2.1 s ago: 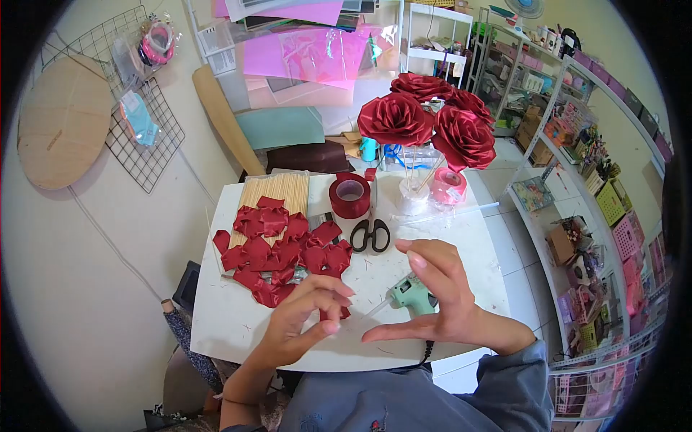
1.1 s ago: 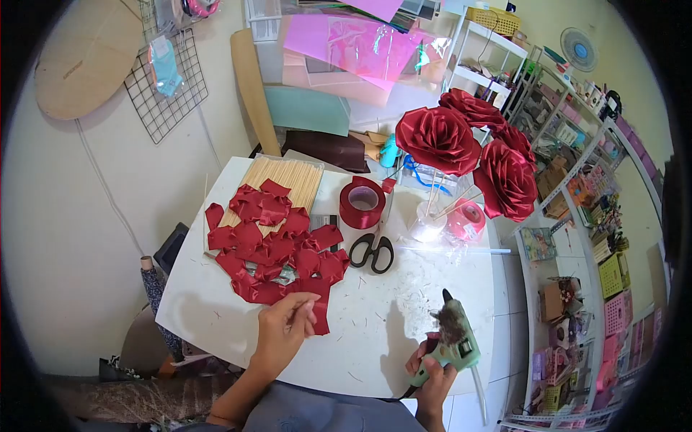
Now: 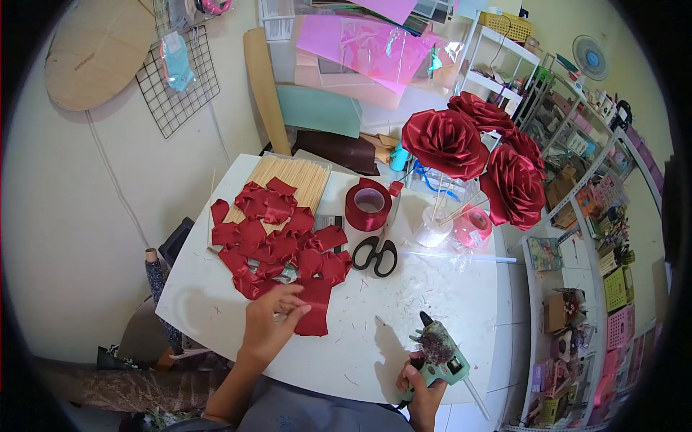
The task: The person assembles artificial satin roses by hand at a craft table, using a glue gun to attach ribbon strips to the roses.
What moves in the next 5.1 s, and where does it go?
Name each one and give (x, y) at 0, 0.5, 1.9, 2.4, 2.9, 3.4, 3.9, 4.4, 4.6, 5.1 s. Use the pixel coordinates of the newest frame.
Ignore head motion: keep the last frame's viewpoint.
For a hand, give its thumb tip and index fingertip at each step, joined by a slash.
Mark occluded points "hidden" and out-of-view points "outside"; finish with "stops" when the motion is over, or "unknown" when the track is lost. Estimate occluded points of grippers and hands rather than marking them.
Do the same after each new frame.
mint green hot glue gun: (441, 355) (441, 355) (421, 351) (418, 351) (417, 359) (398, 357) (428, 331) (413, 318) stops
red satin ribbon piece: (314, 308) (316, 305) (364, 326) (363, 328) (347, 299) (348, 297) (346, 296) (366, 342) (376, 351) (371, 355)
left hand: (306, 301)/(300, 306) (311, 303)/(294, 294) (367, 328)/(372, 304) (368, 332)/(373, 308) (349, 315)/(344, 275) (347, 315)/(343, 275) (348, 315)/(333, 264) (363, 344)/(368, 308) (371, 356)/(382, 320) (369, 359)/(380, 322)
right hand: (407, 370)/(415, 356) (414, 363)/(411, 364) (390, 369)/(390, 358) (386, 368)/(389, 359) (387, 379)/(392, 364) (370, 379)/(383, 369) (409, 355)/(430, 334) (419, 344)/(437, 324) (400, 349)/(414, 329) (397, 353)/(398, 340)

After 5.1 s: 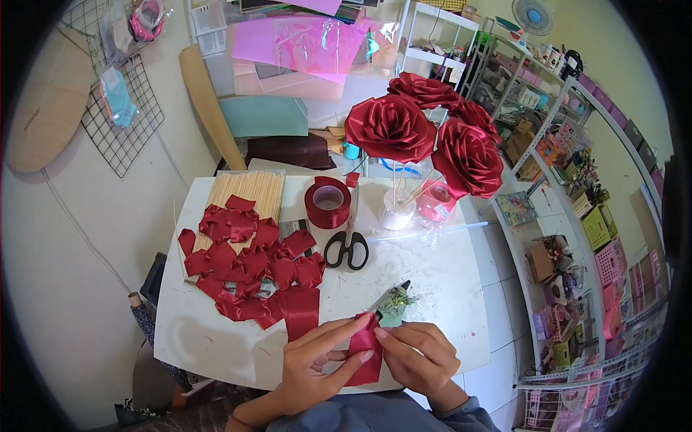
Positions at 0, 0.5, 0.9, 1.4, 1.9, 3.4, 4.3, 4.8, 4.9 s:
red satin ribbon piece: (364, 349) (361, 354) (366, 354) (360, 361) (360, 362) (355, 340) (351, 341) (328, 323) (340, 321)
left hand: (363, 354)/(363, 317) (362, 358)/(364, 319) (365, 359)/(367, 321) (363, 366)/(368, 325) (363, 366)/(368, 325) (353, 349)/(345, 308) (349, 344)/(335, 306) (331, 328)/(305, 292) (340, 328)/(314, 290)
right hand: (388, 342)/(385, 331) (387, 352)/(377, 339) (382, 342)/(411, 317) (375, 343)/(404, 319) (375, 344)/(409, 321) (362, 372)/(370, 358) (360, 365)/(382, 330) (399, 336)/(380, 339) (372, 344)/(357, 351)

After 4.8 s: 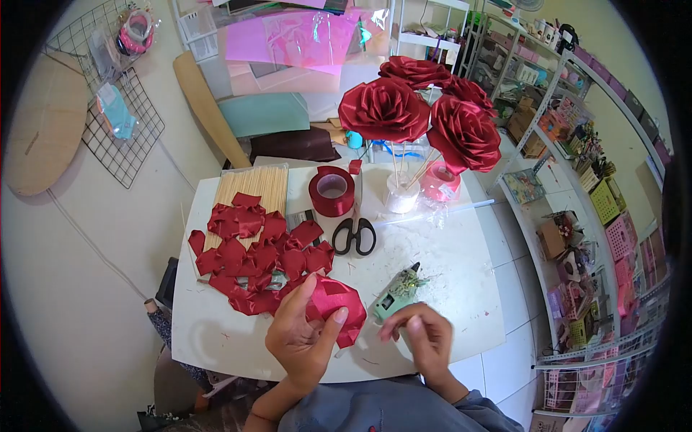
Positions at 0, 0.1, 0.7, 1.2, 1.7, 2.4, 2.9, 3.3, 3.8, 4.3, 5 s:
mint green hot glue gun: (397, 296) (397, 296) (397, 296) (397, 296) (397, 296) (397, 296) (397, 296) (398, 298) (369, 318) (365, 325) (375, 321)
red satin ribbon piece: (336, 308) (349, 306) (371, 311) (364, 310) (348, 334) (347, 343) (355, 327) (329, 309) (321, 313) (327, 316) (331, 321)
left hand: (340, 313)/(311, 278) (349, 312)/(321, 276) (367, 319)/(342, 275) (357, 310)/(337, 273) (349, 320)/(321, 266) (327, 334)/(298, 285) (350, 351)/(352, 306) (335, 327)/(327, 286) (324, 311)/(319, 284) (319, 318)/(318, 292) (319, 321)/(321, 296)
right hand: (409, 318)/(390, 322) (382, 327)/(369, 336) (374, 328)/(371, 340) (391, 330)/(369, 340) (363, 345)/(361, 353) (362, 350)/(373, 351) (396, 325)/(425, 300) (405, 326)/(414, 303) (368, 351)/(372, 324) (357, 354)/(365, 340) (366, 348)/(375, 337)

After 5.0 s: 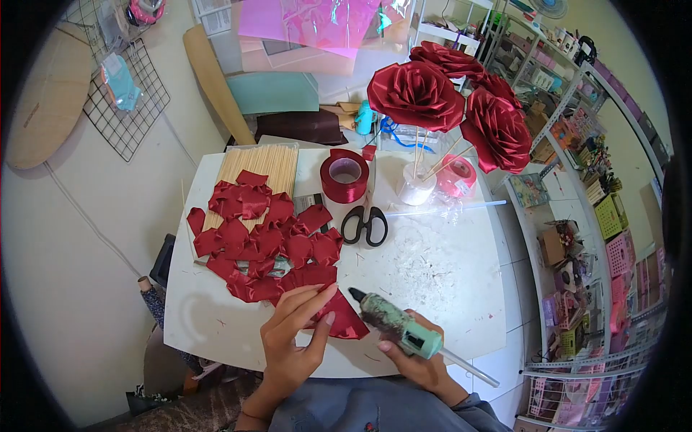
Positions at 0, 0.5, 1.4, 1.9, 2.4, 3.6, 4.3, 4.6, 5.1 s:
mint green hot glue gun: (397, 324) (394, 342) (415, 288) stops
red satin ribbon piece: (339, 316) (328, 310) (340, 325) (369, 338) (358, 343) (353, 358) (354, 354) (354, 356) (353, 359)
left hand: (326, 315)/(332, 290) (316, 310)/(316, 281) (333, 326)/(313, 279) (363, 334)/(361, 308) (349, 332)/(354, 316) (354, 341)/(351, 313) (354, 334)/(353, 304) (357, 334)/(352, 302) (353, 336)/(343, 296)
right hand: (374, 347)/(382, 334) (374, 363)/(387, 349) (427, 312)/(445, 285) (393, 313)/(384, 311) (373, 327)/(374, 320) (377, 358)/(372, 336) (384, 363)/(385, 339) (369, 341)/(372, 332) (368, 337)/(369, 333)

